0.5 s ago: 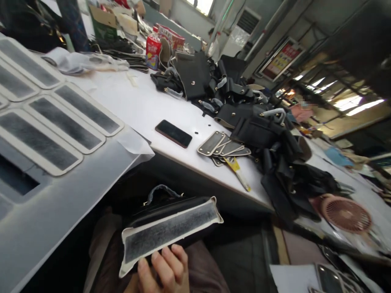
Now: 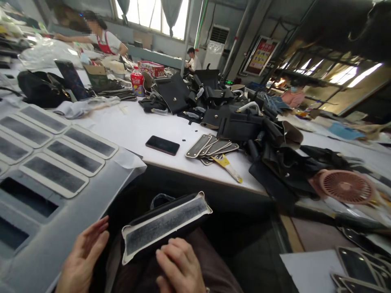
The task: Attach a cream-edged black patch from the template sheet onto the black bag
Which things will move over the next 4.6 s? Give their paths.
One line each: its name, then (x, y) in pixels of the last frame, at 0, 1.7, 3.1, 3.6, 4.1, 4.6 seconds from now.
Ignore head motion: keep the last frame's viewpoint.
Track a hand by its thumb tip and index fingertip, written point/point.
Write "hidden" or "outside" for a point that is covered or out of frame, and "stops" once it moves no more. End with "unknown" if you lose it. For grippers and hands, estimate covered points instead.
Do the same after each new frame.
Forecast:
black handbag: (164, 213) (192, 221) (183, 222) stops
cream-edged black patch: (167, 225) (186, 213) (181, 216) stops
yellow notched scraper tool: (227, 166) (227, 166) (215, 227) (213, 226) (211, 224) (206, 219)
left hand: (107, 231)/(106, 222) (220, 206)/(214, 214) (209, 211)/(217, 195) (207, 210)/(216, 194) (205, 209)/(215, 191) (203, 205)/(216, 188)
right hand: (165, 276)/(159, 255) (214, 192)/(214, 198) (218, 222)/(219, 228) (215, 222)/(215, 228) (208, 216)/(211, 228) (206, 207)/(204, 229)

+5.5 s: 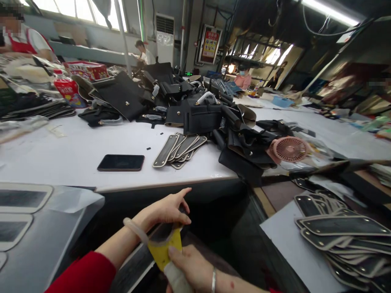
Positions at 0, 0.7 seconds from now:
black handbag: (144, 278) (161, 260)
cream-edged black patch: (136, 269) (150, 250)
yellow notched scraper tool: (169, 255) (192, 211)
left hand: (188, 224)/(190, 188) (176, 204)/(183, 204)
right hand: (172, 247)/(170, 277) (187, 210)/(180, 211)

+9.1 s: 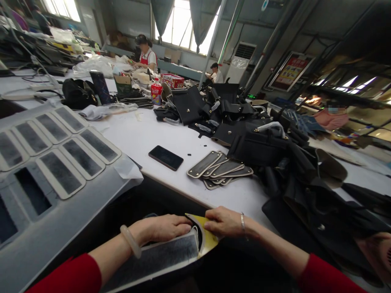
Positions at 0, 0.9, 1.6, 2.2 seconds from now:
black handbag: (164, 278) (168, 273) (161, 278) (149, 284)
cream-edged black patch: (156, 260) (163, 257) (160, 260) (151, 262)
yellow notched scraper tool: (208, 234) (206, 231) (205, 239) (200, 255)
right hand: (204, 227)/(213, 230) (191, 214)/(201, 218) (193, 218)/(202, 226) (195, 228)/(201, 242)

